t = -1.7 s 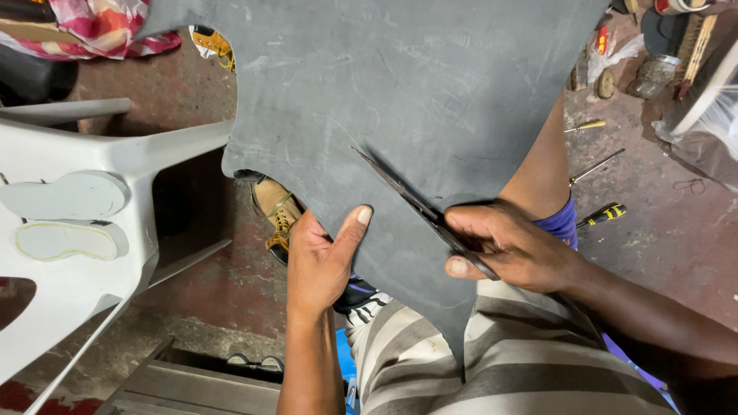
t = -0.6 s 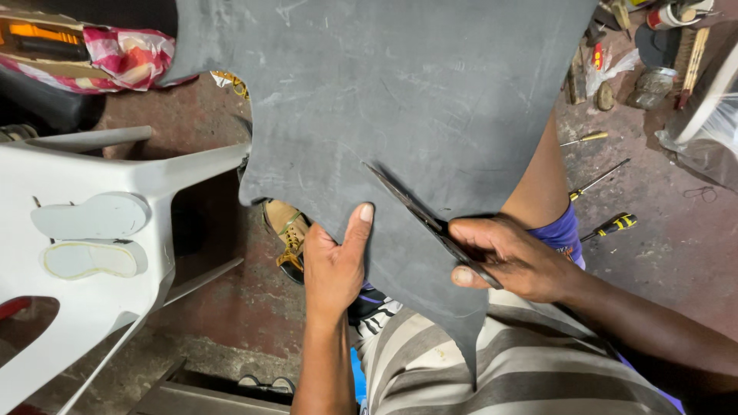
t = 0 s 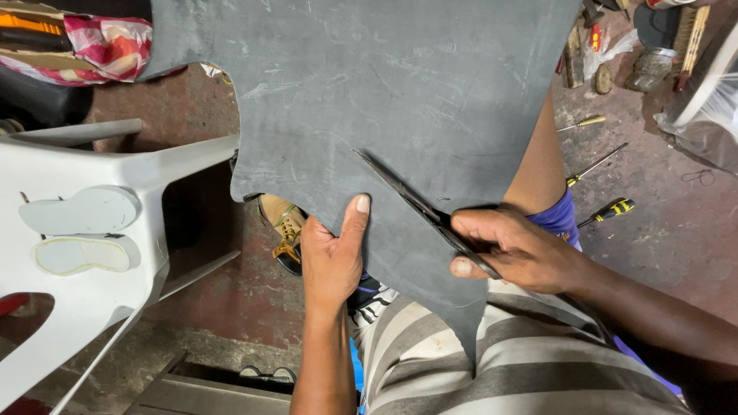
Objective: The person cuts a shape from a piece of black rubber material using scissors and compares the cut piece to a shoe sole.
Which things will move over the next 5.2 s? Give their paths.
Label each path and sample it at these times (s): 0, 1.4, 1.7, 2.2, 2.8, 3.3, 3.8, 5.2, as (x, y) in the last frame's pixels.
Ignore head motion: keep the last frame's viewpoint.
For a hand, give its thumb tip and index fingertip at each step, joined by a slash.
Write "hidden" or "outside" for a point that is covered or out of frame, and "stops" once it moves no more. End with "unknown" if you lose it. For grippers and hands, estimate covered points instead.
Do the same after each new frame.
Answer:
large metal scissors: (431, 217) (430, 216) (430, 217) (432, 220) (427, 215) (426, 216) (423, 212) (408, 204)
left hand: (364, 200)/(369, 203) (348, 189)/(334, 173) (356, 192)/(336, 177) (357, 191)/(340, 177) (356, 194)/(331, 175) (361, 200)/(340, 179) stops
right hand: (448, 268)/(478, 255) (448, 269)/(476, 253) (446, 267)/(479, 252) (446, 268)/(473, 263) (443, 267)/(474, 252) (441, 264)/(465, 252) (443, 262)/(455, 253) (423, 257)/(446, 246)

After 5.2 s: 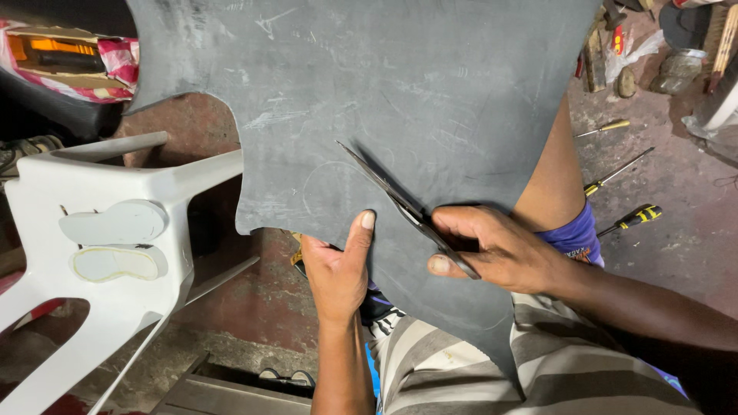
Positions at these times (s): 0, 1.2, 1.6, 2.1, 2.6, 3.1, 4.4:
dark gray rubber sheet: (390, 122) (391, 124) (393, 125) (395, 124) (431, 82) (492, 81) (492, 84)
large metal scissors: (415, 216) (412, 220) (410, 220) (405, 212) (448, 196) (457, 182) (462, 177)
left hand: (368, 215)/(347, 195) (355, 208)/(342, 186) (354, 206)/(344, 186) (354, 205)/(344, 184) (392, 181)/(380, 156) (412, 154)/(411, 137) (417, 158)/(415, 145)
right hand: (430, 268)/(453, 256) (425, 271)/(445, 258) (421, 272)/(454, 256) (418, 267)/(454, 252) (460, 262)/(456, 248) (459, 220)/(467, 229) (457, 217)/(479, 230)

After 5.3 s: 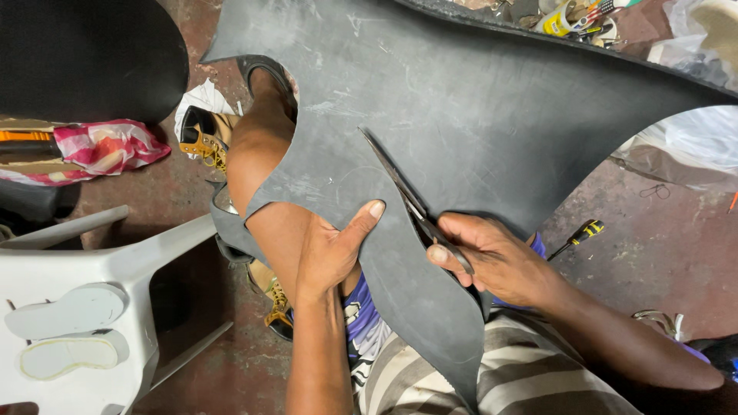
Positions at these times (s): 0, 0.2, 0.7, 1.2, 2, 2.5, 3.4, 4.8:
dark gray rubber sheet: (436, 133) (438, 136) (440, 132) (439, 130) (436, 128) (436, 128) (429, 127) (333, 131)
large metal scissors: (423, 218) (423, 221) (425, 212) (426, 212) (422, 205) (417, 199) (448, 210) (511, 259)
left hand: (378, 208)/(376, 194) (377, 207)/(373, 189) (376, 194)/(370, 176) (374, 195)/(368, 176) (372, 198)/(365, 174) (375, 198)/(366, 175) (317, 196)/(332, 177) (246, 222)/(287, 237)
right hand: (426, 247)/(448, 265) (428, 250)/(455, 267) (431, 238)/(460, 260) (434, 244)/(458, 261) (434, 243)/(461, 254) (427, 227)/(461, 243) (498, 227)/(483, 252) (530, 262)/(538, 301)

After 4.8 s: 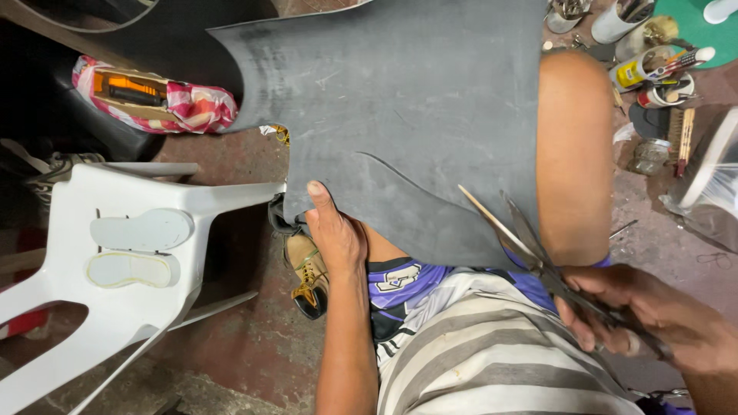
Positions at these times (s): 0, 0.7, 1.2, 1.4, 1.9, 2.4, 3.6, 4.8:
dark gray rubber sheet: (404, 121) (375, 103) (356, 100) (358, 99) (362, 98) (361, 101) (363, 106) (353, 115)
large metal scissors: (547, 272) (470, 295) (457, 287) (443, 276) (418, 245) (416, 247) (419, 240) (423, 235)
left hand: (311, 185)/(341, 209) (327, 192)/(351, 203) (340, 209)/(368, 236) (343, 208)/(370, 237) (350, 210)/(373, 236) (353, 212)/(374, 236) (354, 203)/(360, 200) (360, 211)/(367, 209)
right hand: (566, 277)/(568, 317) (500, 345)/(512, 336) (478, 332)/(490, 328) (465, 317)/(477, 317) (437, 275)/(438, 284) (432, 285)/(442, 290) (435, 285)/(451, 284) (446, 273)/(448, 276)

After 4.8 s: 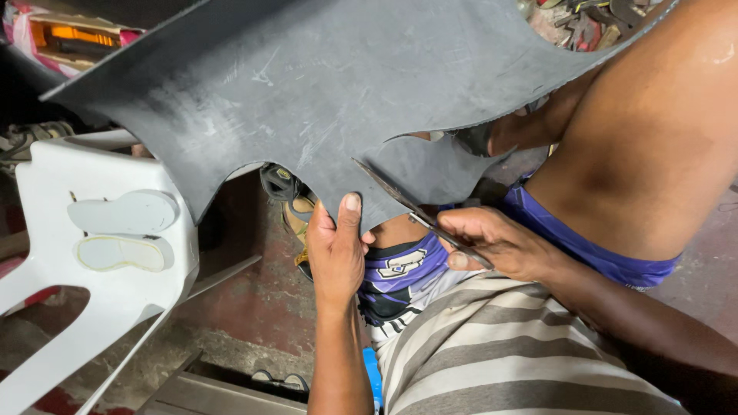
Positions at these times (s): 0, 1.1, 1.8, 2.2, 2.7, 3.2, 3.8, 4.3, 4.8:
dark gray rubber sheet: (334, 78) (336, 85) (343, 96) (331, 94) (341, 94) (341, 105) (336, 115) (344, 129) (354, 133)
large metal scissors: (422, 217) (423, 222) (430, 213) (427, 212) (425, 217) (427, 219) (428, 216) (443, 223) (447, 222)
left hand: (350, 195)/(358, 190) (340, 197)/(357, 204) (341, 184)/(362, 214) (344, 192)/(362, 224) (334, 189)/(361, 184) (337, 199)/(355, 229) (343, 202)/(371, 200) (361, 230)/(393, 213) (367, 231)/(394, 208)
right hand: (449, 262)/(450, 258) (440, 270)/(457, 262) (453, 256)/(466, 252) (458, 256)/(461, 256) (435, 272)/(453, 258) (451, 269)/(457, 262) (453, 268)/(461, 266) (488, 272)/(479, 274) (505, 265)/(459, 269)

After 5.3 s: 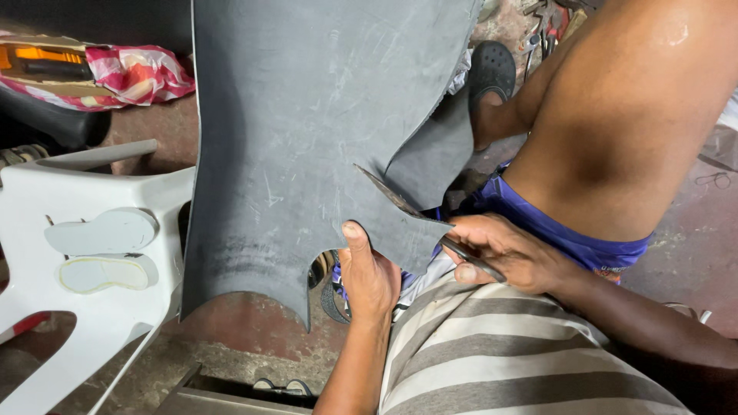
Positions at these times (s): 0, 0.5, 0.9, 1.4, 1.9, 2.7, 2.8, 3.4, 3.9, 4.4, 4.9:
dark gray rubber sheet: (321, 129) (328, 133) (328, 123) (325, 113) (330, 109) (325, 109) (322, 108) (311, 105) (315, 104) (307, 101) (314, 105)
large metal scissors: (424, 222) (429, 219) (439, 210) (443, 191) (440, 186) (441, 186) (437, 184) (436, 187) (437, 190) (427, 188) (435, 182)
left hand: (344, 230)/(367, 197) (358, 232)/(389, 228) (364, 225)/(396, 198) (384, 202)/(427, 187) (383, 197)/(422, 182) (384, 202)/(426, 187) (383, 202)/(426, 187) (382, 212)/(437, 202) (380, 224)/(416, 215) (381, 252)/(362, 203) (398, 220)/(399, 202)
right hand: (454, 276)/(462, 264) (474, 264)/(462, 272) (493, 249)/(464, 260) (486, 235)/(474, 249) (486, 233)/(471, 250) (483, 230)/(470, 234) (479, 225)/(469, 224) (479, 234)/(458, 246) (459, 238)/(443, 227) (453, 243)/(434, 229) (478, 228)/(469, 235)

